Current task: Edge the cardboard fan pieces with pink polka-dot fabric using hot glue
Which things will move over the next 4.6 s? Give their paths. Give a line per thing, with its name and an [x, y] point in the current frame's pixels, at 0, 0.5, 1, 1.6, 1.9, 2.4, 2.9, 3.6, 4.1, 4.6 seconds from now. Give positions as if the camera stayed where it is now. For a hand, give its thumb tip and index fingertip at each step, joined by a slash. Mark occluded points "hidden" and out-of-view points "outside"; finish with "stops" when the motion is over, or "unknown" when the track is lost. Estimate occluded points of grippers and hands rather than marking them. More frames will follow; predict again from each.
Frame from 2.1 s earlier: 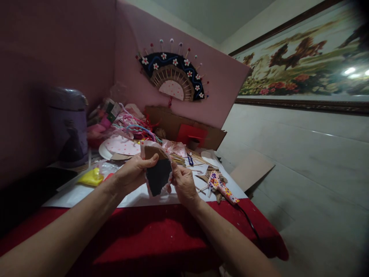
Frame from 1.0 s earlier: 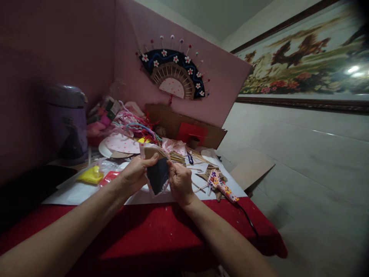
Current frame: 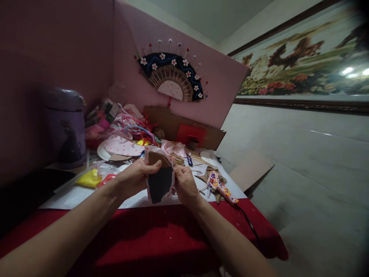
left hand: [165, 164]/[169, 162] [166, 165]/[169, 163] [166, 165]/[166, 164] [166, 166]/[170, 166] [168, 169]/[169, 169] [167, 168]/[169, 168] [169, 170]/[170, 169] [169, 169]/[168, 168] [167, 167]/[167, 165] [167, 168]/[167, 165]
right hand: [173, 161]/[171, 179] [172, 161]/[170, 180] [170, 165]/[168, 180] [171, 162]/[167, 171] [171, 162]/[171, 175] [173, 160]/[170, 170] stops

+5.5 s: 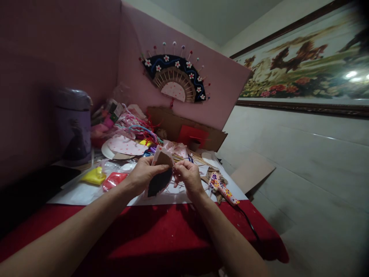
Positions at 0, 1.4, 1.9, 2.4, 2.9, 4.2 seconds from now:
right hand: [175, 165]/[175, 169] [174, 162]/[175, 171] [175, 162]/[174, 177] [172, 165]/[171, 178] [184, 158]/[174, 164] [219, 189]/[221, 180]

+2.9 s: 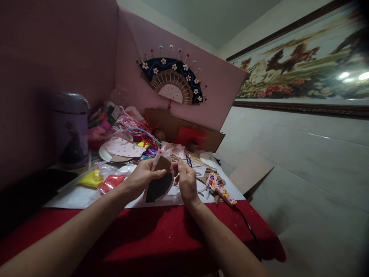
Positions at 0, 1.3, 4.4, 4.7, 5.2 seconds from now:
semicircular cardboard piece with pink fabric edging: [160, 178] [155, 178] [159, 188] stops
floral-patterned hot glue gun: [218, 189] [216, 184] hidden [189, 173] [187, 171]
left hand: [170, 172]/[169, 168] [167, 168]/[165, 165] [170, 180]/[172, 178] stops
right hand: [181, 160]/[171, 166] [217, 190]/[218, 180] unknown

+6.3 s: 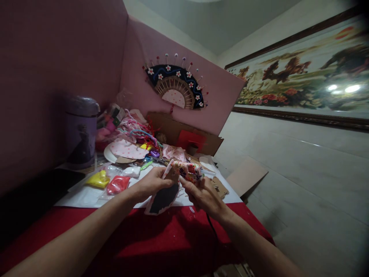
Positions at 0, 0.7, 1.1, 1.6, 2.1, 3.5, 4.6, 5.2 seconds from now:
floral-patterned hot glue gun: [191, 173] [191, 174] [190, 174] [192, 174] [193, 173] [192, 172] [193, 173] [198, 174]

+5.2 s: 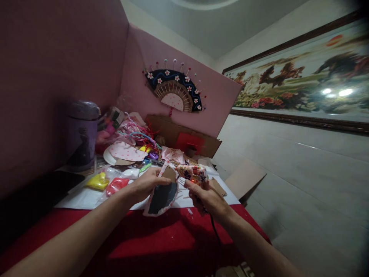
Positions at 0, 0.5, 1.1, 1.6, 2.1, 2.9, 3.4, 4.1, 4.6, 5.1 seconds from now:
floral-patterned hot glue gun: [196, 175] [193, 177] [192, 177] [193, 178] [191, 177] [205, 173] [222, 189] [217, 191] [219, 194] [219, 194]
right hand: [186, 179]/[192, 198] [183, 180]/[192, 201] [182, 180]/[191, 200] [183, 180]/[192, 199] [181, 180]/[191, 198] [198, 177]/[193, 185] [220, 192]/[220, 195] [219, 194]/[222, 185] [179, 169]/[177, 174] [175, 171]/[169, 175]

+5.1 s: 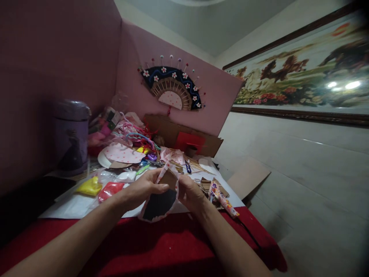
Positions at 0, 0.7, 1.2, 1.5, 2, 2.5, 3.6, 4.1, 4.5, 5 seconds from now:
semicircular cardboard piece with pink fabric edging: [161, 196] [158, 196] [160, 195] [159, 194] [158, 194] [158, 195] [157, 197] [154, 199] [158, 203] [159, 199]

